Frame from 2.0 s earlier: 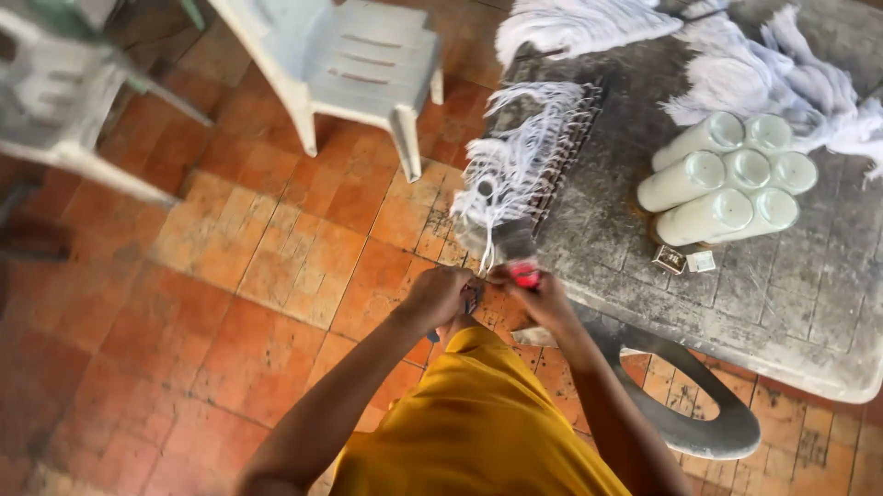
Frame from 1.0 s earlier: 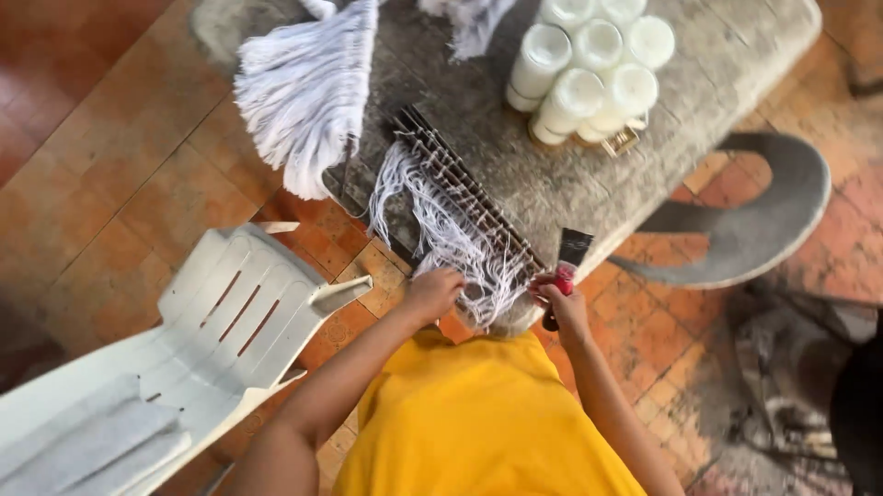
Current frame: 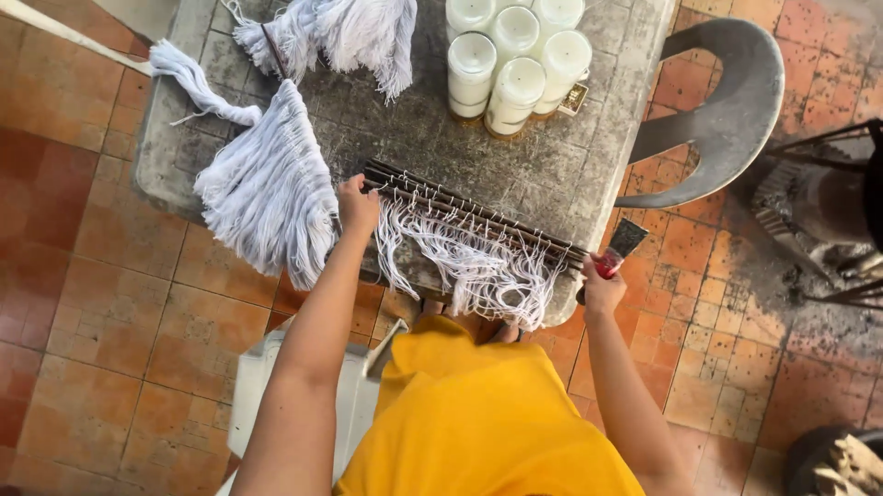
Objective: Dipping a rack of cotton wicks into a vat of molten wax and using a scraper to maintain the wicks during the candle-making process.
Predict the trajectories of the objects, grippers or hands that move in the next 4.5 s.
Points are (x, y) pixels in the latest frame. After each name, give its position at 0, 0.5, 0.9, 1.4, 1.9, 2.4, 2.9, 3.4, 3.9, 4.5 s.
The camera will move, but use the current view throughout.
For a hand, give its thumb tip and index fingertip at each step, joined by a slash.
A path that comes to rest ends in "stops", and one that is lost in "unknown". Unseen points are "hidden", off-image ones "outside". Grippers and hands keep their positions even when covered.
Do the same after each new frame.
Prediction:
red-handled metal scraper: (608, 263) (605, 274) (596, 293) (592, 279) (612, 313) (766, 421) outside outside outside outside
wooden rod with cotton wicks: hidden (473, 216) (463, 233) (461, 230) (461, 234) (599, 307) outside outside outside outside
wooden rod with cotton wicks: hidden (471, 223) (462, 238) (460, 234) (460, 238) (595, 312) outside outside outside outside
left hand: (374, 193)/(364, 181) (364, 172)/(360, 175) (354, 183)/(345, 178) (355, 184)/(346, 177) (349, 166)/(334, 169) (478, 204)/(456, 202) (834, 266)/(805, 255) outside outside outside
right hand: (585, 259)/(592, 259) (586, 262)/(589, 264) (575, 281)/(584, 282) (571, 270)/(581, 268) (595, 295)/(596, 302) (744, 397)/(741, 408) outside outside outside outside

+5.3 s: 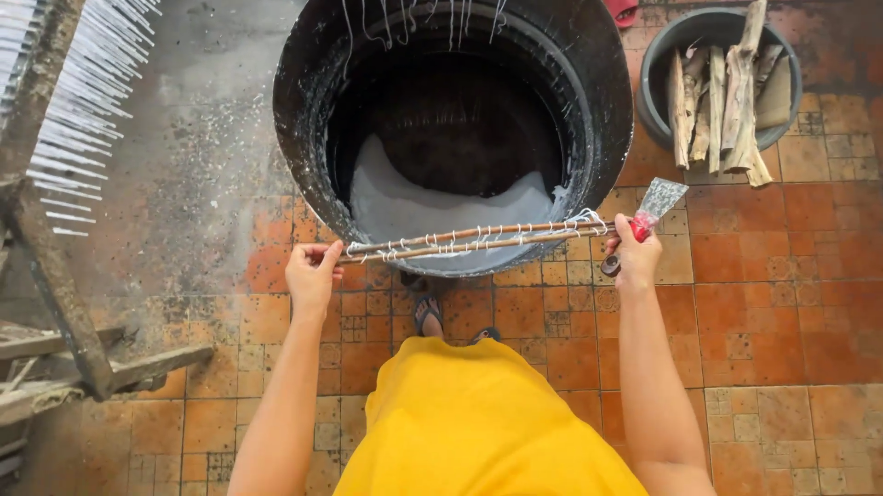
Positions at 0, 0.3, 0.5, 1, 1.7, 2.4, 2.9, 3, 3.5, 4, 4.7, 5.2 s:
red-handled metal scraper: (642, 225) (667, 252) (563, 265) (482, 270) (485, 161) (502, 68) (493, 67) (494, 91) (498, 117) (499, 123) (511, 119) (507, 122)
wooden rod with cotton wicks: (476, 233) (489, 240) (486, 240) (474, 193) (436, 16) outside (447, 75) (453, 97) (462, 122) stops
left hand: (338, 243)/(325, 251) (361, 237)/(341, 227) (443, 246)/(443, 237) (442, 205)/(441, 201) (404, 21)/(405, 21) (406, 1)/(402, 1) (431, 83)/(428, 76) (438, 103)/(434, 98) (444, 124)/(442, 124) (445, 129)/(443, 129) stops
right hand: (618, 217)/(622, 222) (649, 233)/(651, 242) (538, 263)/(528, 254) (477, 271)/(473, 262) (471, 160)/(472, 181) (507, 77)/(507, 67) (489, 80)/(495, 70) (491, 98)/(494, 92) (495, 124)/(499, 117) (499, 130)/(501, 125) (509, 125)/(511, 118) (506, 129)/(508, 125)

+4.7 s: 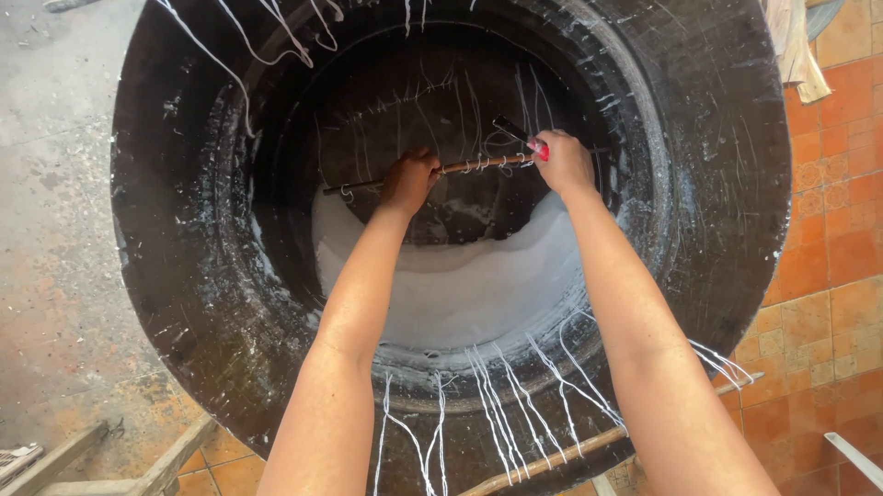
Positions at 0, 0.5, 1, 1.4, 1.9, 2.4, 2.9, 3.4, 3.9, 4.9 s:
red-handled metal scraper: (535, 146) (529, 152) (577, 126) (725, 161) outside (882, 362) outside outside outside (860, 454)
wooden rod with cotton wicks: (464, 167) (460, 171) (456, 165) (441, 200) (479, 386) (492, 445) (465, 441) (473, 416) (475, 451) outside
left hand: (437, 177)/(435, 172) (433, 179)/(431, 174) (422, 180)/(418, 172) (396, 224)/(387, 209) (488, 422)/(464, 415) (523, 482)/(480, 441) (352, 453)/(345, 443) (183, 455)/(181, 424) (157, 492)/(158, 476) outside
right hand: (534, 158)/(535, 144) (531, 163)/(531, 155) (577, 141)/(580, 137) (685, 216)/(696, 158) (814, 351)/(853, 331) (787, 400)/(820, 377) (811, 425)/(842, 412) (799, 418)/(827, 400) (797, 437)/(824, 427) (775, 481)/(796, 456)

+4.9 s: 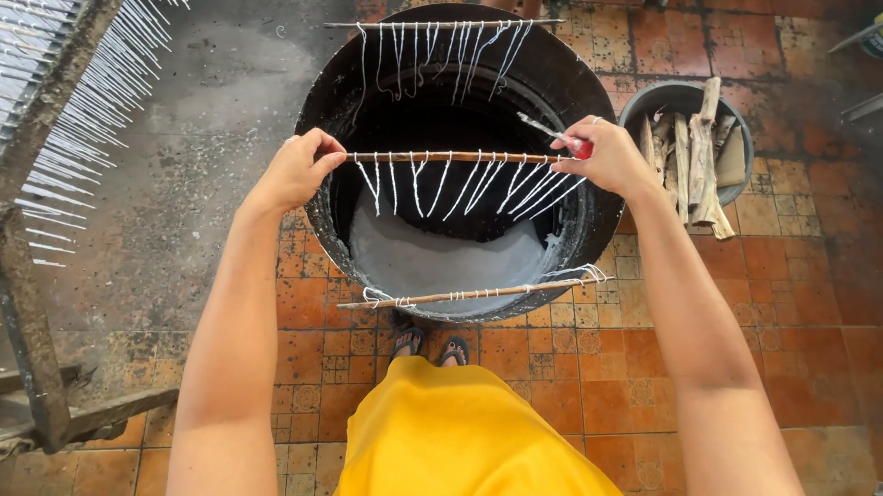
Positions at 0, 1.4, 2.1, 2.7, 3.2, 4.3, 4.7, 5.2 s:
red-handled metal scraper: (574, 143) (614, 144) (600, 197) (548, 218) (560, 164) (511, 209) (593, 163) (537, 205)
wooden rod with cotton wicks: (455, 156) (475, 156) (487, 138) (496, 86) (497, 76) (496, 85) (500, 90) (501, 92)
left hand: (339, 160)/(337, 155) (343, 156)/(339, 152) (331, 143)/(328, 141) (307, 102)/(307, 104) (305, 103)/(306, 105) (315, 118)/(310, 122) stops
right hand: (557, 172)/(559, 152) (591, 168)/(593, 155) (593, 204)/(596, 204) (550, 220)/(554, 230) (557, 168)/(563, 177) (512, 212)/(521, 218) (588, 171)/(594, 172) (534, 208)/(542, 215)

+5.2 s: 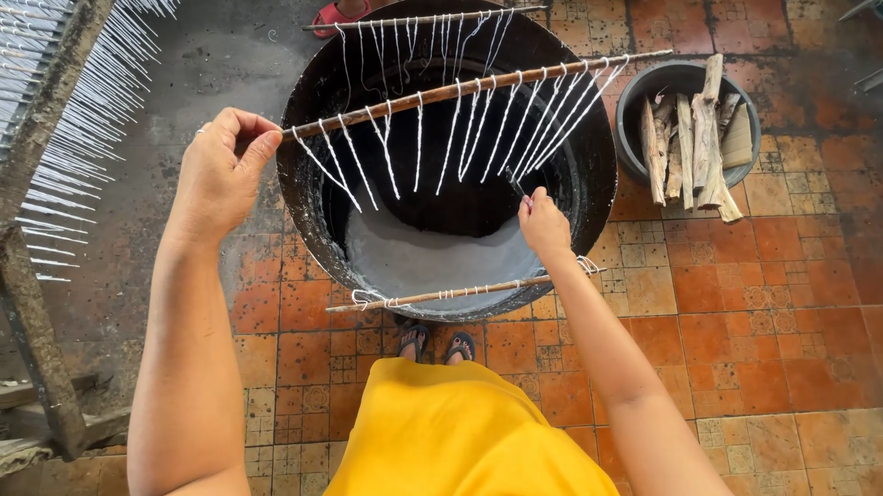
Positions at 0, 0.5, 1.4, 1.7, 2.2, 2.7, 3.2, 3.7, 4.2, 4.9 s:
red-handled metal scraper: (526, 198) (559, 181) (614, 123) (587, 160) (548, 118) (527, 134) (524, 147) (460, 172) (430, 171) (447, 234)
wooden rod with cotton wicks: (466, 88) (476, 71) (500, 76) (496, 74) (491, 92) (485, 100) (496, 97) (494, 86) (493, 79) (487, 57)
left hand: (277, 132)/(274, 136) (273, 119)/(275, 126) (295, 122)/(295, 123) (290, 122)/(291, 124) (294, 134)/(298, 139) (296, 139)/(299, 143) (302, 136)/(304, 144) (301, 136)/(302, 143) (297, 134)/(299, 140) (290, 116)/(292, 123)
right hand: (522, 202)/(532, 208) (536, 188)/(543, 180) (584, 103)/(601, 93) (576, 158)/(587, 163) (527, 113)/(544, 92) (504, 121)/(513, 113) (487, 140)/(495, 139) (457, 180)/(459, 180) (428, 180)/(436, 182) (449, 238)/(460, 236)

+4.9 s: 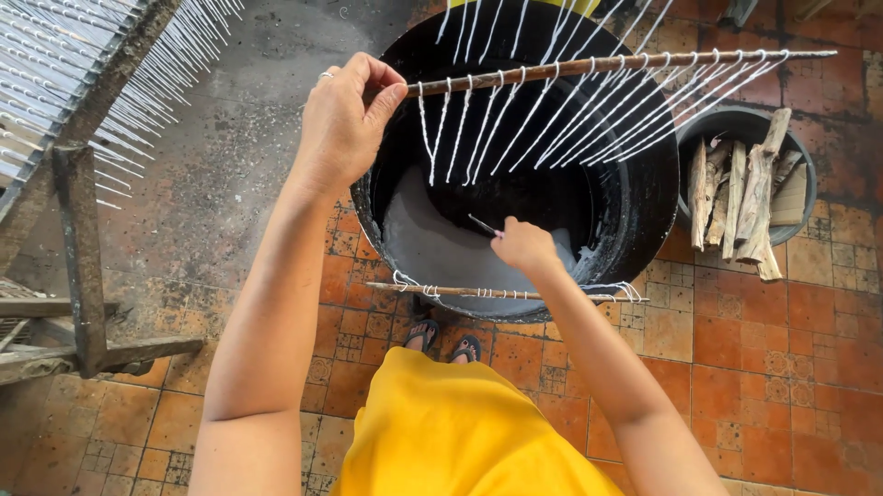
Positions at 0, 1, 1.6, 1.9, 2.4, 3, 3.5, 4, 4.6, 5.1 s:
red-handled metal scraper: (497, 233) (523, 236) (554, 243) (633, 171) (607, 130) (537, 201) (298, 269) (168, 351) outside outside
wooden rod with cotton wicks: (607, 63) (634, 62) (639, 63) (604, 83) (563, 104) (531, 69) (197, 80) outside outside outside
left hand: (400, 86)/(398, 93) (416, 85)/(415, 89) (411, 88)/(412, 94) (401, 107)/(397, 115) (374, 134)/(375, 138) (306, 144)/(310, 149) outside outside outside outside
right hand: (499, 237)/(508, 237) (526, 239)/(533, 254) (550, 249)/(567, 258) (610, 173)/(602, 189) (579, 134)/(576, 91) (525, 205)/(537, 213) (291, 275)/(305, 276) (147, 383)/(174, 369) outside outside

